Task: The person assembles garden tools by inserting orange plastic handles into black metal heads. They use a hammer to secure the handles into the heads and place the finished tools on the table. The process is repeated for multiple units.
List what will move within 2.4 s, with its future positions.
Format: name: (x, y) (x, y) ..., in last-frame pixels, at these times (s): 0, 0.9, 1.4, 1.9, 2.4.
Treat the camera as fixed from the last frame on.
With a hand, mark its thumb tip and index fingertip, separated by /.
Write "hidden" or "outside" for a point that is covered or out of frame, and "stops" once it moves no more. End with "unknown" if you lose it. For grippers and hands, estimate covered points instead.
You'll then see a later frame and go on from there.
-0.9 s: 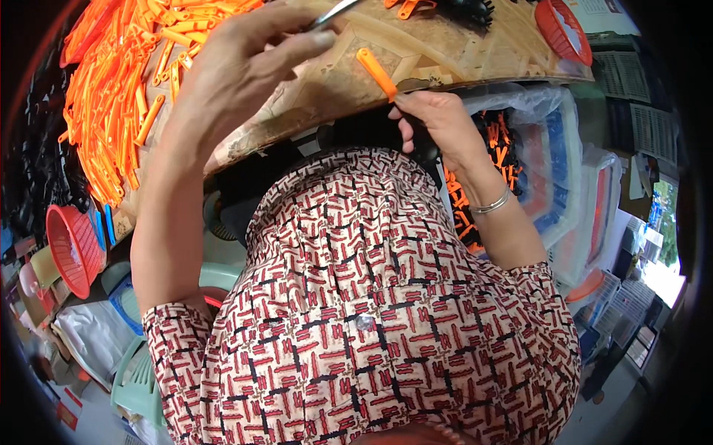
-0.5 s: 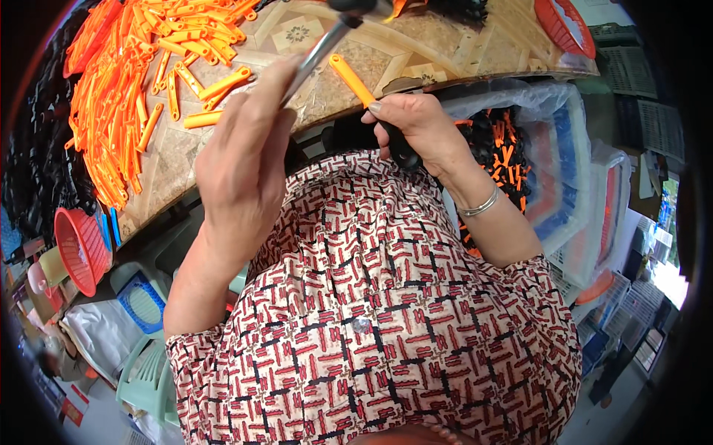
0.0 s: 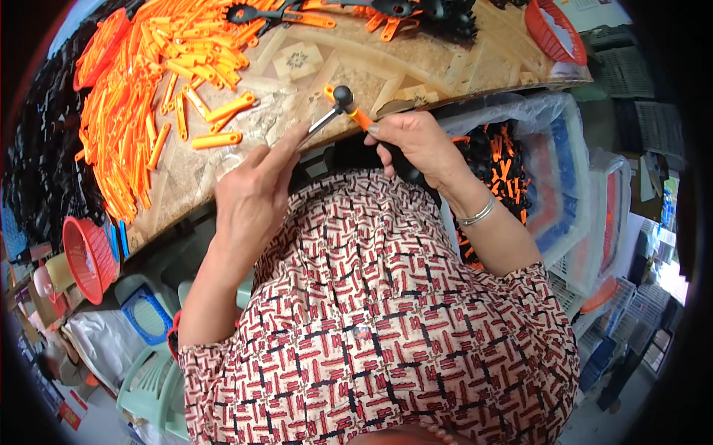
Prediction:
small hammer with metal shaft: (322, 121) (236, 98) (222, 57) (305, 63) (308, 69)
black utensil with orange handle: (368, 4) (336, 1) (365, 114) (353, 126) (353, 126)
left hand: (282, 159)/(296, 121) (232, 126)/(224, 114) (233, 74)/(222, 61) (323, 87)/(320, 81) (325, 89)/(320, 87)
right hand: (371, 126)/(369, 146) (335, 6)/outside (378, 125)/(381, 131) (359, 138)/(357, 150) (357, 130)/(357, 150)

